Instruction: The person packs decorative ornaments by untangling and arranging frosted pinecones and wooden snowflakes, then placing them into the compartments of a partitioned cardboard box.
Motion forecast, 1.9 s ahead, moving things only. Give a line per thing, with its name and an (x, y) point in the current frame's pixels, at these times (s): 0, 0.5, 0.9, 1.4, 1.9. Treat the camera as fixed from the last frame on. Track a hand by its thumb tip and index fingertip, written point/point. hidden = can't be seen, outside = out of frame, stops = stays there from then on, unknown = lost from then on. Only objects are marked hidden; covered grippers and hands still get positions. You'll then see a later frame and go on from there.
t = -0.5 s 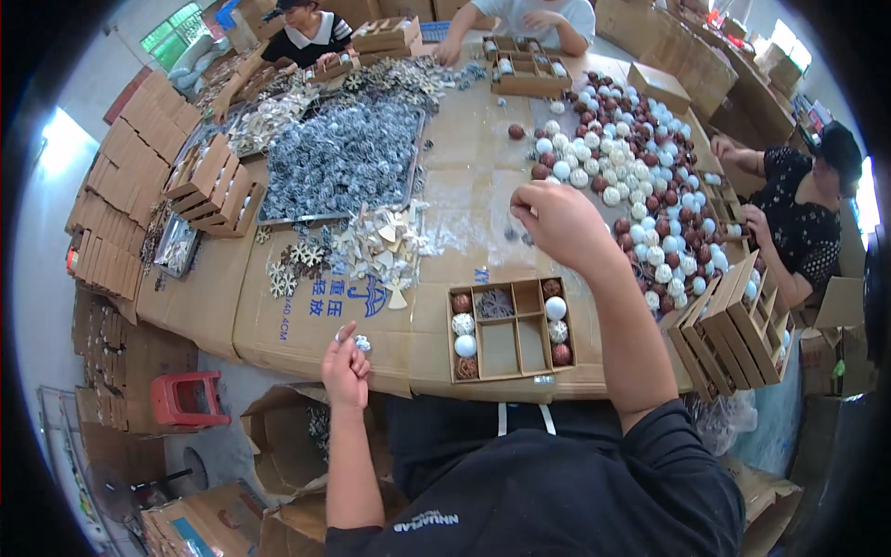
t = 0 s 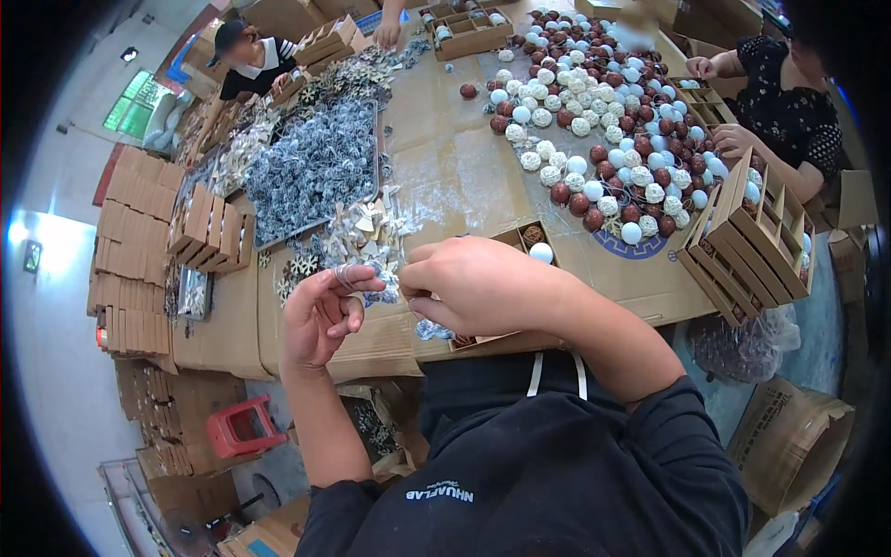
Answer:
bunch of frosted pinecones on strings: (433, 330) (396, 284) (397, 299) (363, 355) (391, 351)
left hand: (320, 273)/(366, 272) (328, 262)/(379, 249) (374, 295)/(386, 275) (335, 340)/(349, 341) (420, 373)/(420, 361)
right hand: (424, 305)/(428, 296) (395, 257)/(401, 245) (387, 270)/(387, 257) (348, 232)/(353, 225) (430, 377)/(376, 335)

